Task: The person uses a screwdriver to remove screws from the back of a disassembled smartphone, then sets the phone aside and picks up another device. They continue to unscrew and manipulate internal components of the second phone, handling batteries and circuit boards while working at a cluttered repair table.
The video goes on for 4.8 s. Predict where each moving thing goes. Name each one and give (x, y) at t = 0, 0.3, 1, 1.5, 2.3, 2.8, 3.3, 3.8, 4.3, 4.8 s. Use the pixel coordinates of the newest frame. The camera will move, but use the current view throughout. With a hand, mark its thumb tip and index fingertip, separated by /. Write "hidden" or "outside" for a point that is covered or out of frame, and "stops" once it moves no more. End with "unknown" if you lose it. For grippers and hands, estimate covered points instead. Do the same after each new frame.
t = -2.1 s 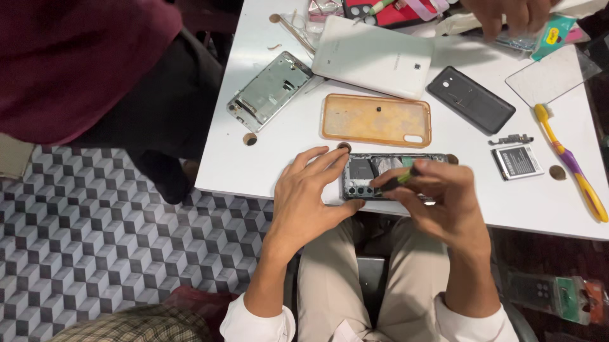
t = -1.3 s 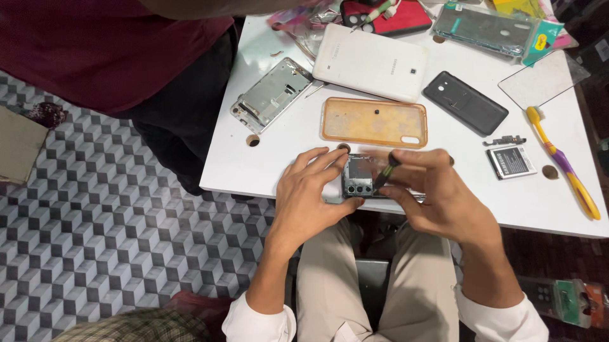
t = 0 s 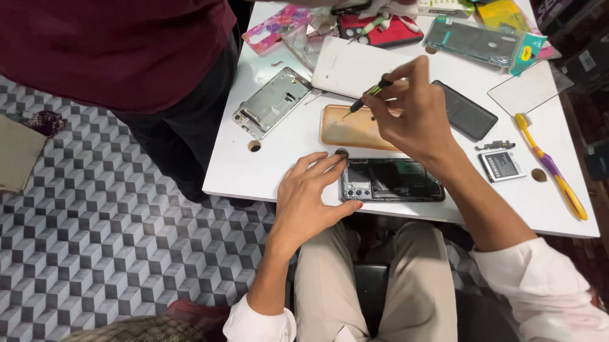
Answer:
green and black screwdriver: (365, 98) (367, 100) (366, 100) (374, 98) (365, 104) (366, 104) (366, 104) (536, 107) (608, 106) (499, 114)
right hand: (371, 98)/(402, 78) (370, 95)/(401, 79) (367, 98)/(394, 81) (377, 95)/(409, 77) (369, 99)/(398, 83) (369, 100)/(398, 82) (369, 99)/(398, 83) (541, 99)/(586, 70) outside (470, 133)/(474, 115)

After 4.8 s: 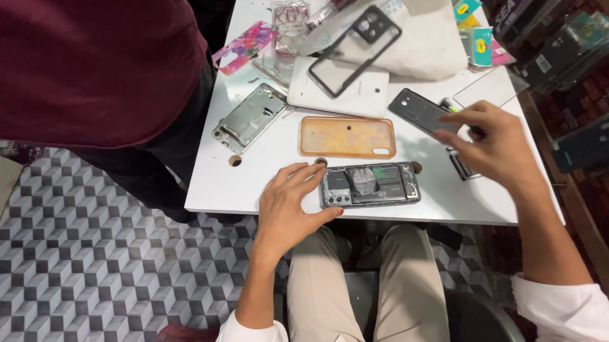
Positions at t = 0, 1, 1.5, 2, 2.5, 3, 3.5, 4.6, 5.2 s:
green and black screwdriver: (463, 118) (285, 92) (290, 96) (292, 94) (302, 57) (322, 33) (331, 129) (330, 150) (330, 150)
black and white screwdriver: hidden hidden hidden hidden hidden (354, 73) hidden (364, 124) (356, 112)
right hand: (439, 138)/(441, 120) (293, 106)/(288, 101) (299, 111)/(294, 108) (304, 115)/(294, 111) (302, 81)/(291, 78) (325, 40)/(327, 51) (348, 117)/(347, 121) (351, 129)/(349, 116) (354, 118)/(350, 110)

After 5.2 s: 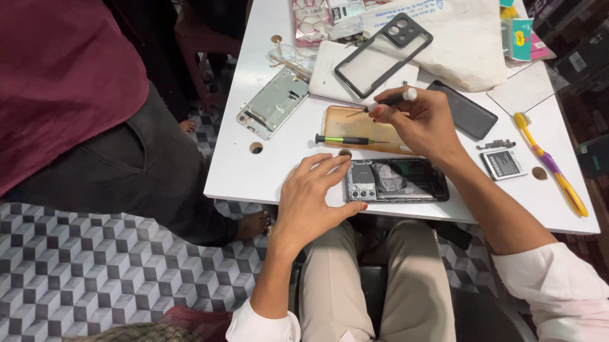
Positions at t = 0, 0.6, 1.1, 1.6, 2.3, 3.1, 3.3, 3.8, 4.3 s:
black and white screwdriver: (383, 103) (381, 105) (383, 106) (382, 107) (381, 108) (404, 97) (387, 105) hidden hidden
right hand: (381, 109)/(377, 100) (378, 111)/(374, 103) (378, 112)/(374, 104) (379, 114)/(375, 106) (379, 114)/(373, 106) (395, 98)/(394, 95) (379, 113)/(380, 88) (358, 126)/(350, 121) (349, 124)/(348, 122)

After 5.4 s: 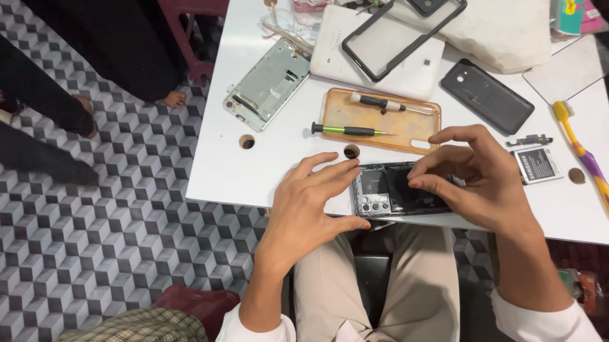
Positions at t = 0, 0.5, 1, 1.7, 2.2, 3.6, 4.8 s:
green and black screwdriver: (354, 130) (354, 130) (354, 130) (354, 130) (354, 130) (426, 187) (411, 199)
right hand: (420, 178)/(432, 139) (405, 202)/(418, 183) (382, 217)/(381, 191) (396, 208)/(393, 178) (411, 143)/(403, 128) (414, 200)/(470, 152) (401, 218)/(433, 187)

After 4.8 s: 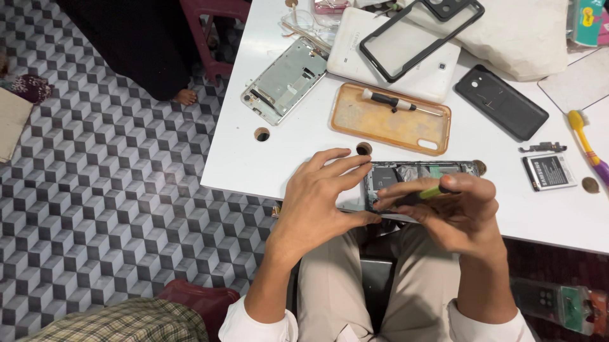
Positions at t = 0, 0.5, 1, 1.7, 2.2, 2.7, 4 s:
right hand: (409, 213)/(442, 180) (402, 213)/(438, 178) (391, 227)/(428, 180) (394, 211)/(448, 163) (399, 241)/(448, 172) (407, 213)/(449, 176) (404, 221)/(448, 175)

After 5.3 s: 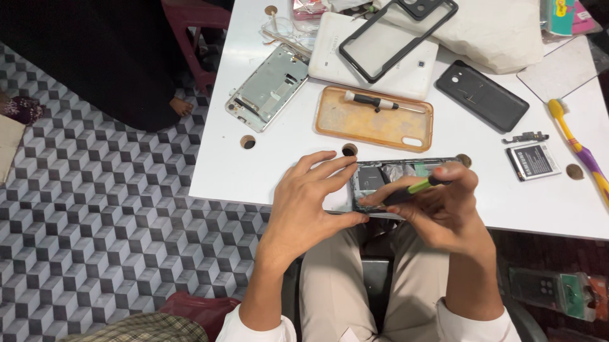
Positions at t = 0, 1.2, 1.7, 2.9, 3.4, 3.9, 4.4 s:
right hand: (396, 207)/(430, 168) (378, 213)/(425, 168) (376, 228)/(425, 169) (380, 224)/(419, 181) (386, 205)/(423, 166) (386, 212)/(419, 170) (386, 213)/(424, 176)

